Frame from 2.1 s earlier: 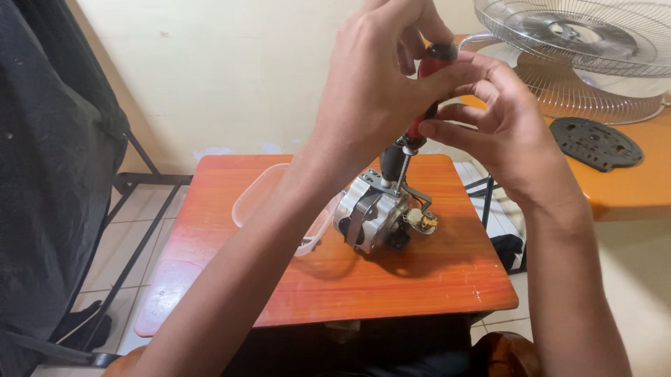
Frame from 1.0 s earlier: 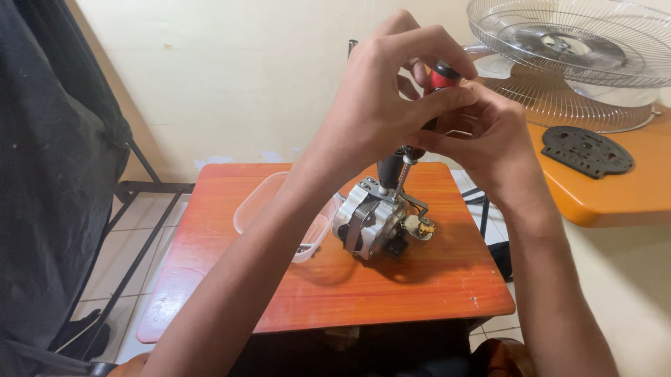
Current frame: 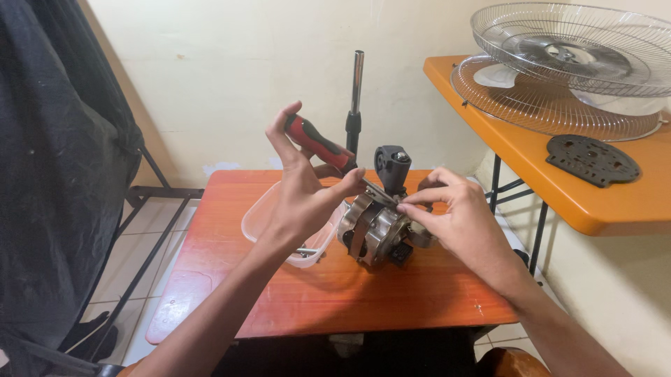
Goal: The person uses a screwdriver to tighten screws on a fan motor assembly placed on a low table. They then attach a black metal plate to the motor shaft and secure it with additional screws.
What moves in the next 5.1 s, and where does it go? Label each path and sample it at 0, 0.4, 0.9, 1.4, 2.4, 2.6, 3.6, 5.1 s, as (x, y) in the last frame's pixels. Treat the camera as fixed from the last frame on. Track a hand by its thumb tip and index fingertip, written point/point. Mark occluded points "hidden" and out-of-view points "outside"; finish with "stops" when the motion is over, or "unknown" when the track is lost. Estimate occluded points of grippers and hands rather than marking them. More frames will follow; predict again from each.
red and black screwdriver: (342, 160) (281, 161) (212, 184) (207, 188) (199, 184) (199, 183) (310, 163) (371, 167)
left hand: (361, 172)/(300, 105) (308, 175)/(226, 106) (236, 192)/(158, 148) (233, 195)/(155, 154) (224, 186)/(140, 152) (222, 187)/(143, 153) (333, 171)/(248, 110) (392, 182)/(350, 111)
right hand: (401, 208)/(404, 196) (359, 209)/(361, 198) (308, 233)/(307, 227) (293, 240)/(292, 232) (293, 239)/(294, 237) (297, 241)/(295, 232) (415, 212)/(410, 194) (406, 206)/(412, 180)

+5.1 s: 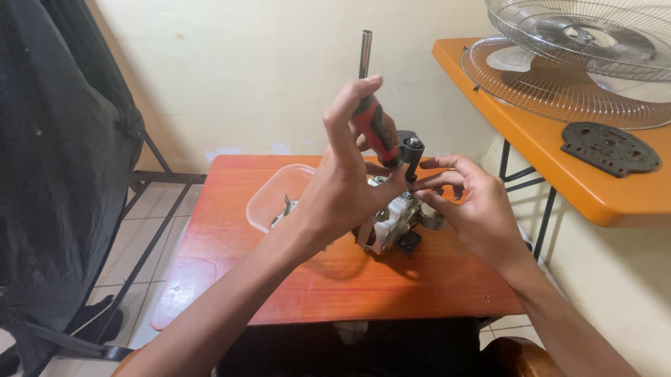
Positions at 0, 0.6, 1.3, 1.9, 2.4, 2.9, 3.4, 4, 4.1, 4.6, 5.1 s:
red and black screwdriver: (386, 150) (404, 147) (431, 125) (448, 111) (457, 102) (448, 127) (437, 122) (439, 123) (438, 127) (434, 126) (440, 125)
left hand: (406, 167)/(367, 88) (415, 171)/(406, 82) (425, 147)/(475, 46) (493, 77)/(477, 46) (502, 62)/(470, 55) (501, 71)/(478, 46) (488, 65)/(449, 47) (490, 71)/(461, 45) (488, 76)/(461, 43) (485, 75)/(480, 53) (481, 81)/(484, 52)
right hand: (418, 193)/(425, 166) (419, 195)/(420, 169) (417, 197)/(428, 172) (485, 116)/(470, 87) (452, 103)/(471, 61) (448, 116)/(459, 79) (447, 111)/(461, 74) (459, 100)/(464, 76) (447, 106)/(469, 79) (447, 113)/(444, 83) (439, 113)/(445, 91)

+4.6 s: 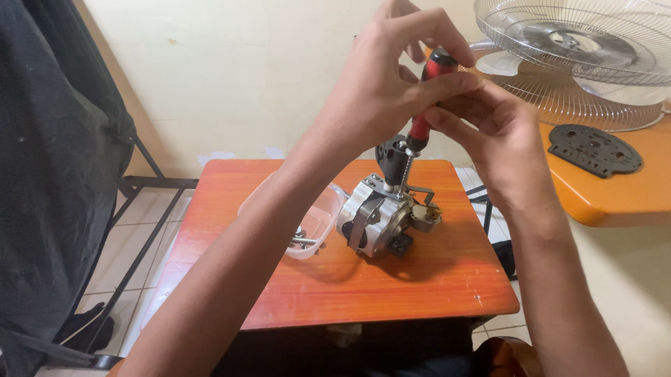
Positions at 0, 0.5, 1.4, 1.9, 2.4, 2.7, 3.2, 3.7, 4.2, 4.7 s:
left hand: (469, 77)/(464, 54) (466, 83)/(468, 54) (442, 59)/(472, 30) (452, 84)/(486, 52) (453, 80)/(480, 42) (471, 98)/(461, 53) (473, 93)/(480, 52) (435, 68)/(472, 31) (442, 74)/(486, 21) (454, 87)/(500, 39)
right hand: (433, 115)/(430, 84) (426, 115)/(432, 92) (441, 111)/(432, 89) (436, 113)/(423, 108) (430, 116)/(421, 100) (423, 128)/(430, 96) (430, 119)/(439, 96) (434, 122)/(419, 103) (429, 130)/(422, 103) (438, 131)/(422, 108)

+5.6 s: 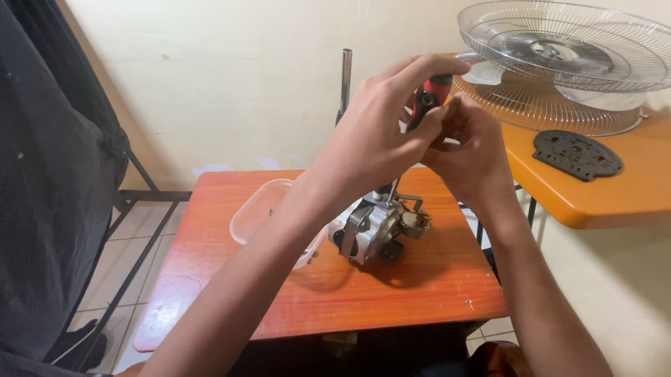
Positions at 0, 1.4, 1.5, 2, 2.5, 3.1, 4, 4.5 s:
red and black screwdriver: (415, 131) (338, 155) (330, 156) (240, 177) (188, 174) (189, 174) (200, 168) (270, 151)
small dark screw: hidden hidden hidden hidden hidden hidden (296, 218) (354, 201)
left hand: (434, 111)/(466, 66) (359, 168)/(291, 86) (345, 174)/(281, 102) (262, 187)/(185, 137) (214, 177)/(129, 147) (215, 177)/(132, 147) (222, 172)/(143, 142) (293, 156)/(211, 118)
right hand: (409, 137)/(424, 124) (394, 208)/(389, 196) (390, 208)/(389, 197) (296, 230)/(317, 217) (293, 248)/(281, 247) (283, 248)/(273, 244) (306, 215)/(294, 213) (366, 203)/(352, 195)

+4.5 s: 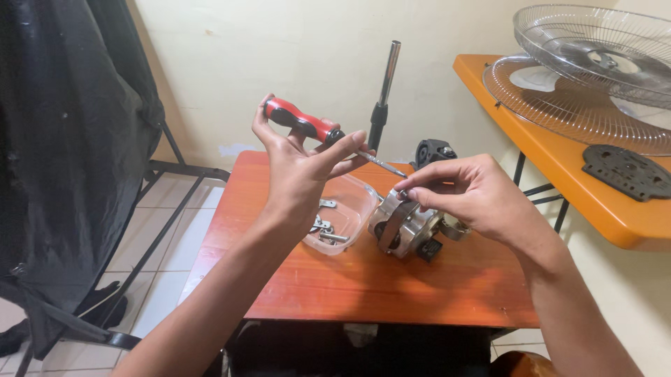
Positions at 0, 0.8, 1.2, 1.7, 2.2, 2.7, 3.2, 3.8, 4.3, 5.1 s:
red and black screwdriver: (330, 134) (255, 139) (258, 144) (262, 142) (295, 136) (380, 147) (393, 148) (400, 150) (404, 153) (426, 155)
small silver screw: hidden hidden hidden hidden (404, 187) (432, 200) (439, 203) (442, 203) (436, 203) (437, 206)
left hand: (357, 141)/(275, 97) (280, 140)/(202, 109) (283, 147)/(204, 113) (286, 145)/(209, 111) (321, 140)/(236, 98) (413, 157)/(324, 75) (428, 164)/(342, 79) (433, 163)/(349, 80) (432, 169)/(363, 78) (442, 172)/(408, 83)
right hand: (417, 197)/(402, 187) (328, 212)/(320, 210) (329, 217)/(323, 216) (324, 213)/(316, 202) (416, 195)/(410, 181) (442, 212)/(441, 198) (449, 217)/(443, 201) (452, 217)/(451, 203) (447, 219)/(449, 206) (443, 215)/(446, 204)

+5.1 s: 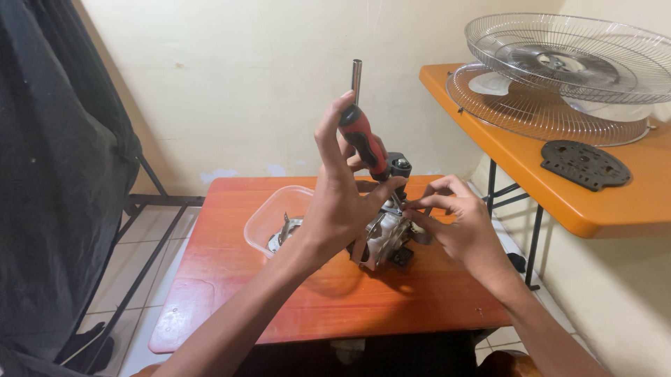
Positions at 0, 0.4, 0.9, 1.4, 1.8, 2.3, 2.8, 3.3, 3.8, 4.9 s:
red and black screwdriver: (377, 164) (408, 146) (425, 147) (433, 145) (426, 147) (425, 154) (415, 149) (426, 148) (420, 148) (416, 149)
left hand: (398, 178)/(349, 100) (427, 162)/(407, 88) (448, 119)/(470, 70) (452, 127)/(479, 80) (458, 109)/(482, 67) (457, 119)/(468, 84) (446, 109)/(458, 86) (456, 104)/(472, 73) (453, 115)/(456, 85) (443, 114)/(445, 87)
right hand: (410, 218)/(412, 207) (408, 218)/(411, 206) (433, 175)/(427, 159) (435, 167)/(422, 148) (422, 150)/(418, 140) (420, 158)/(428, 139) (415, 161)/(411, 140) (428, 153)/(425, 139) (419, 158)/(418, 145) (411, 163)/(418, 150)

